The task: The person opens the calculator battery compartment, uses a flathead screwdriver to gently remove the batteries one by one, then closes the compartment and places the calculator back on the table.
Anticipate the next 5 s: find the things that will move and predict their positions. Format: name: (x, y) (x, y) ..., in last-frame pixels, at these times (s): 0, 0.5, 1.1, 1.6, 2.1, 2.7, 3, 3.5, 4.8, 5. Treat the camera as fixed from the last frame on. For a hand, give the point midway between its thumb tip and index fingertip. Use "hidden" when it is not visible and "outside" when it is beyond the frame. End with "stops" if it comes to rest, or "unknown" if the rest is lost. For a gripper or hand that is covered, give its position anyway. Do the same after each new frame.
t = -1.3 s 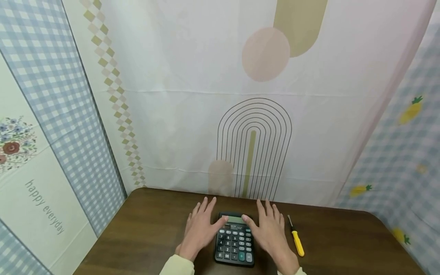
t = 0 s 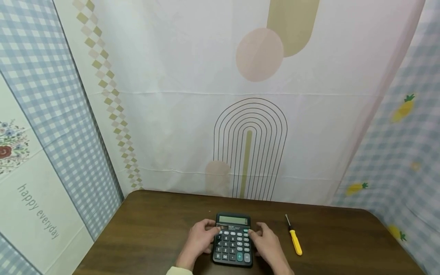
black desktop calculator: (232, 240) (232, 240) (233, 240) (232, 233) (233, 230) (234, 228) (236, 228) (235, 232) stops
left hand: (220, 224) (219, 227) (218, 229) (218, 221) (219, 215) (218, 212) (217, 213) (219, 215) (225, 221) (225, 223)
right hand: (255, 227) (251, 230) (252, 232) (254, 225) (255, 221) (256, 218) (257, 219) (256, 220) (251, 220) (250, 223)

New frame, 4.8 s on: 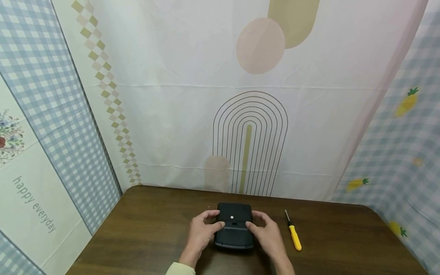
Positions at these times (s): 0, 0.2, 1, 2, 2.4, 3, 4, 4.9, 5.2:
right hand: (251, 215) (250, 219) (249, 223) (248, 222) (244, 222) (235, 230) stops

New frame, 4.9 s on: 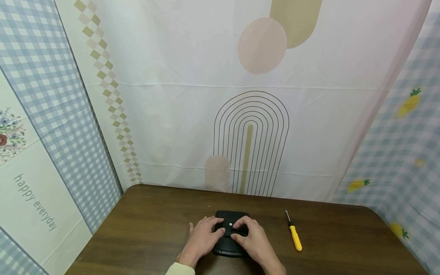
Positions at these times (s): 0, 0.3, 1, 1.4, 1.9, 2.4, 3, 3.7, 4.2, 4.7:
black battery cover: (230, 234) (230, 234) (231, 233) (236, 231) (243, 230) (249, 231) (254, 231) (259, 232) (263, 233) (264, 236)
right hand: (234, 231) (233, 231) (236, 227) (242, 224) (250, 222) (254, 223) (258, 224) (263, 225) (265, 226) (266, 229)

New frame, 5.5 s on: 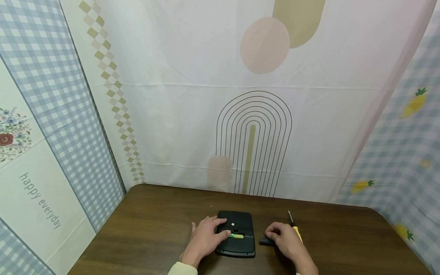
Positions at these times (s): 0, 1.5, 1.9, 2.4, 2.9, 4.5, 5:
right hand: (268, 233) (260, 225) (262, 224) (273, 220) (286, 220) (295, 242) (296, 244)

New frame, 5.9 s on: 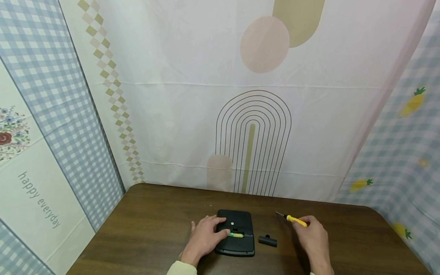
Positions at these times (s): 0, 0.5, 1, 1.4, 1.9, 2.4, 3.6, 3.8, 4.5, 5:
yellow-handled screwdriver: (291, 219) (292, 216) (296, 215) (294, 215) (280, 211) (266, 211) (256, 216) (258, 216) (266, 218) (265, 217)
right hand: (299, 221) (300, 211) (300, 208) (298, 206) (286, 201) (272, 201) (261, 207) (262, 207) (274, 208) (274, 208)

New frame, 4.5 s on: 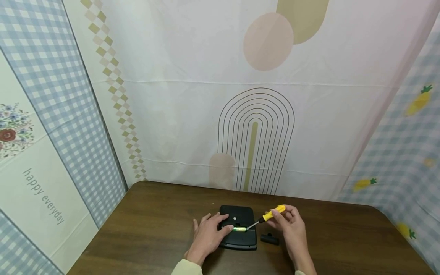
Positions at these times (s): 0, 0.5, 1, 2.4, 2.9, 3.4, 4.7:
yellow-handled screwdriver: (268, 216) (267, 215) (267, 215) (274, 213) (285, 210) (291, 210) (301, 215)
right hand: (276, 207) (276, 206) (276, 206) (283, 204) (295, 205) (301, 207) (309, 216)

